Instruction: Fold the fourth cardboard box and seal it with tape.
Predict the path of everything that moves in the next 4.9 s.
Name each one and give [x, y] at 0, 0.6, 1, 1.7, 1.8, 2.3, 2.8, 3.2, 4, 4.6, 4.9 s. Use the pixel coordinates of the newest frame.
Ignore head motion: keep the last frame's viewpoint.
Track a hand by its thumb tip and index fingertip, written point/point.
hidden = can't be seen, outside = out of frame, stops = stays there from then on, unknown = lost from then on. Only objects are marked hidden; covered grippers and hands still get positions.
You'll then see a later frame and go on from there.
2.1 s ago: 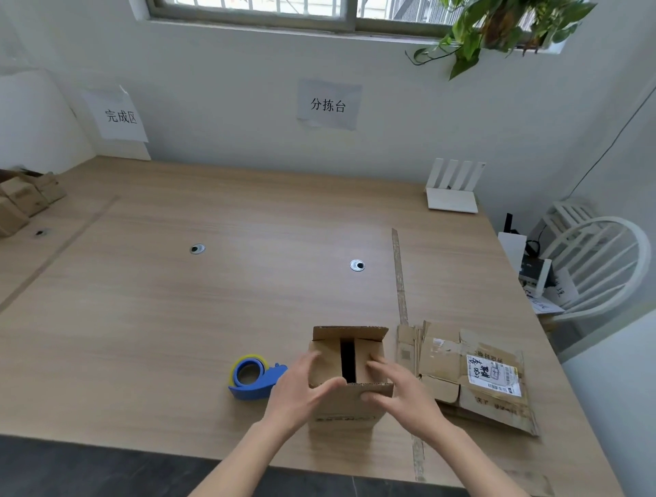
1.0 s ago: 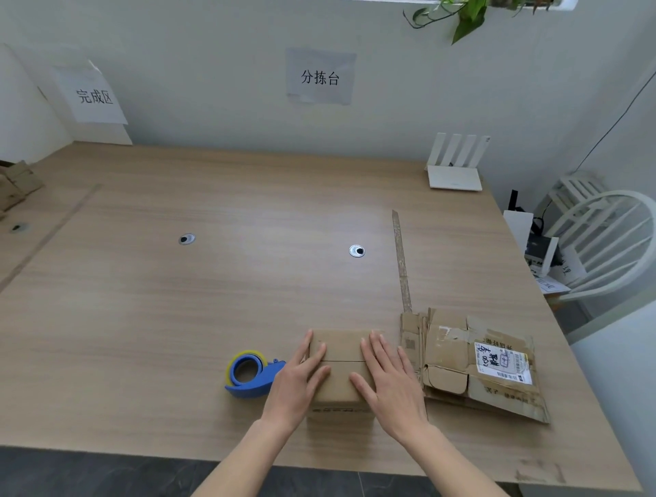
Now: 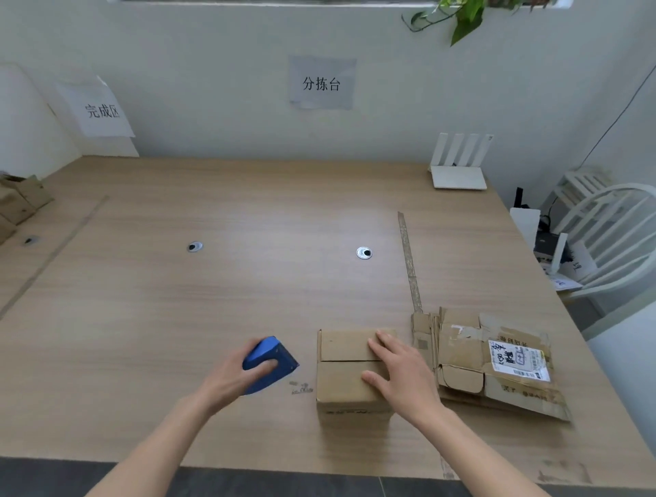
small brown cardboard box: [354, 371] [375, 384] [379, 381] [379, 381] [379, 381] [379, 381] [377, 380] [389, 377] [366, 365] stops
blue tape dispenser with yellow roll: [266, 365] [344, 356] [357, 354] [369, 355] [371, 355] [373, 354] [371, 352] [293, 354] [296, 366] [280, 365] [275, 365]
left hand: [276, 363]/[275, 345] [363, 352]/[360, 338] [379, 349]/[364, 332] [394, 355]/[367, 338] [396, 354]/[366, 339] [396, 352]/[375, 332] [396, 352]/[376, 333] [326, 349]/[299, 346] [325, 362]/[302, 361] [313, 361]/[303, 362] [312, 369]/[288, 366]
right hand: [362, 369]/[370, 332] [381, 347]/[359, 350] [384, 345]/[388, 351] [419, 376]/[416, 376] [417, 382]/[414, 381] [408, 372]/[409, 380] [379, 410]/[392, 325] [399, 412]/[401, 327] [352, 369]/[378, 319] [352, 362]/[376, 319] [348, 366]/[372, 332]

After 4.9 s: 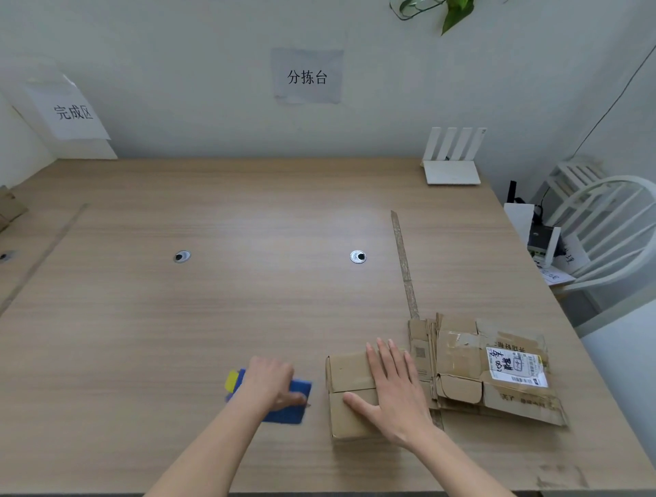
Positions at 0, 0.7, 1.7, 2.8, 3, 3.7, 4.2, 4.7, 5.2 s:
small brown cardboard box: [363, 396] [365, 392] [370, 380] stops
blue tape dispenser with yellow roll: [270, 396] [264, 402] [267, 412] [267, 360] [266, 320] [274, 301] [310, 302] [307, 300] [303, 296]
left hand: [308, 394]/[283, 391] [284, 404]/[275, 373] [367, 393]/[354, 346] [269, 381]/[276, 341] [265, 353]/[275, 314] [265, 310]/[277, 280] [291, 308]/[298, 279] [292, 322]/[305, 296] [289, 334]/[303, 301]
right hand: [345, 392]/[369, 350] [363, 356]/[394, 335] [369, 386]/[376, 344] [342, 342]/[344, 306] [312, 317]/[298, 287] [325, 283]/[329, 287] [360, 286]/[364, 291] [381, 280]/[366, 278] [338, 301]/[350, 271]

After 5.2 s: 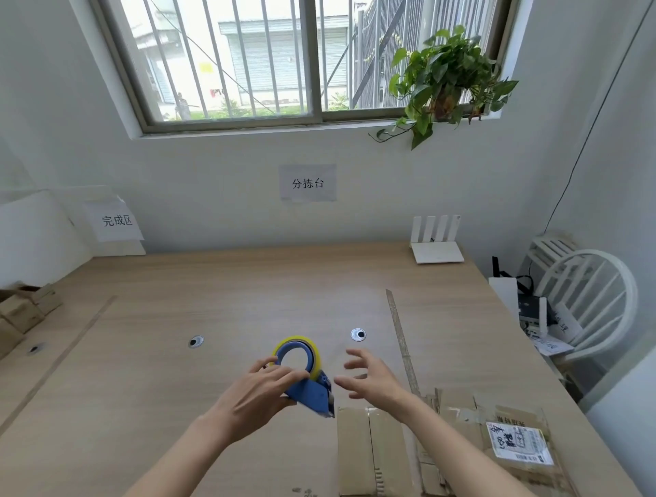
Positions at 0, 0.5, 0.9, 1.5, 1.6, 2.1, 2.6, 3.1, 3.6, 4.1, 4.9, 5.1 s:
blue tape dispenser with yellow roll: [304, 375] [300, 378] [303, 373] [305, 393] [310, 406] [326, 439] [308, 474] [304, 489] [308, 484] [310, 483] [272, 492] outside
left hand: [294, 411]/[305, 380] [289, 398]/[304, 373] [296, 411]/[308, 381] [296, 391]/[303, 370] [305, 399]/[313, 381] [336, 438]/[341, 403] [322, 471]/[331, 438] [321, 484]/[329, 453] [323, 478]/[327, 447] [323, 478]/[330, 451] [295, 486]/[294, 460] [318, 491]/[305, 475]
right hand: [335, 378]/[345, 351] [327, 369]/[330, 372] [330, 368]/[326, 374] [348, 394]/[345, 392] [352, 403]/[348, 400] [385, 434]/[378, 434] [421, 467]/[417, 466] [421, 486]/[420, 482] [419, 489]/[418, 489] [416, 472]/[431, 441] [346, 488]/[383, 425] [345, 490]/[383, 428]

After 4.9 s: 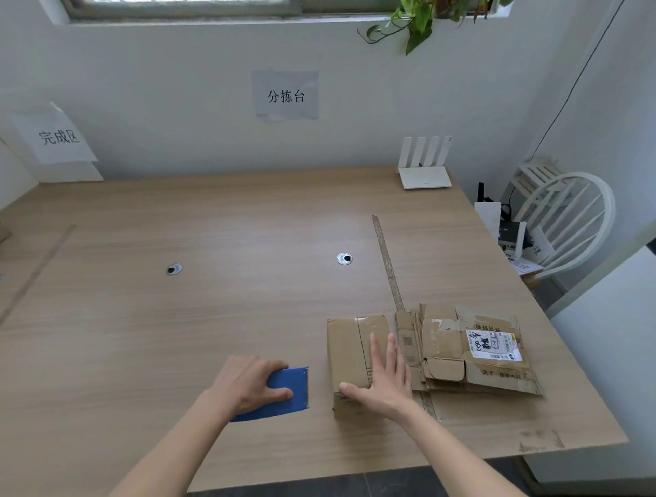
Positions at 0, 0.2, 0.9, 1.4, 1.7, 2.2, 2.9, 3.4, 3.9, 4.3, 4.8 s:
small brown cardboard box: [361, 365] [361, 366] [359, 363] [352, 355] stops
blue tape dispenser with yellow roll: [270, 394] [293, 397] [275, 398] [255, 398] [264, 392] [273, 363] [242, 303] [266, 318] [273, 376] [284, 382] [294, 382]
left hand: [291, 388]/[288, 367] [313, 391]/[299, 380] [292, 409]/[287, 388] [260, 413]/[261, 384] [272, 394]/[273, 366] [273, 365]/[277, 336] [233, 310]/[246, 273] [266, 316]/[275, 278] [296, 362]/[294, 345] [304, 366]/[301, 357] [313, 367]/[308, 355]
right hand: [340, 387]/[375, 333] [339, 389]/[375, 335] [329, 385]/[374, 332] [371, 361]/[344, 339] [342, 384]/[341, 338] [353, 370]/[334, 334] [278, 285]/[274, 274] [301, 301]/[301, 301] [409, 356]/[410, 356] [403, 348]/[404, 350] [395, 366]/[405, 341]

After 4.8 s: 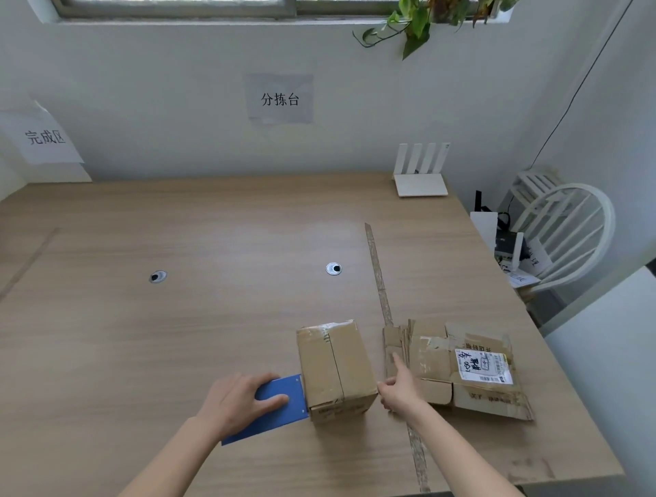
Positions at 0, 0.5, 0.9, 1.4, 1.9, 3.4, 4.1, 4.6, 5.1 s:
small brown cardboard box: [336, 370] [333, 371] [332, 372] [331, 377] [329, 374] outside outside outside outside
left hand: [285, 393]/[284, 378] [274, 396]/[273, 382] [287, 389]/[267, 389] [287, 402]/[275, 401] [275, 448]/[271, 410] [5, 235]/outside outside outside outside
right hand: [376, 389]/[390, 362] [309, 391]/[353, 340] [306, 395]/[352, 342] [305, 399]/[352, 345] [304, 395]/[351, 343] [60, 225]/[109, 90] outside outside outside

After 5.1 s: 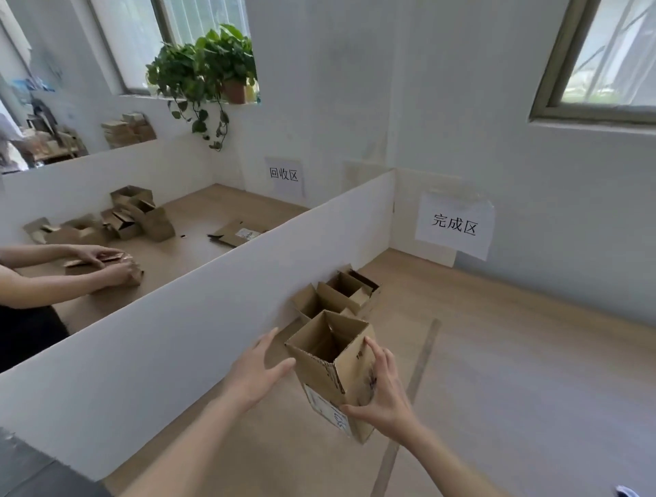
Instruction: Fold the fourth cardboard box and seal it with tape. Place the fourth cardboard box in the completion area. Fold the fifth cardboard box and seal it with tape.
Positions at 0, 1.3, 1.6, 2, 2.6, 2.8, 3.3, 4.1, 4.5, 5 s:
small brown cardboard box: [334, 372] [294, 325] [291, 339] hidden hidden hidden hidden hidden hidden hidden
left hand: [294, 356]/[276, 324] [308, 323]/[298, 300] [426, 344]/[413, 294] unknown
right hand: [339, 408]/[366, 337] [324, 355]/[348, 313] [453, 373]/[483, 323] unknown

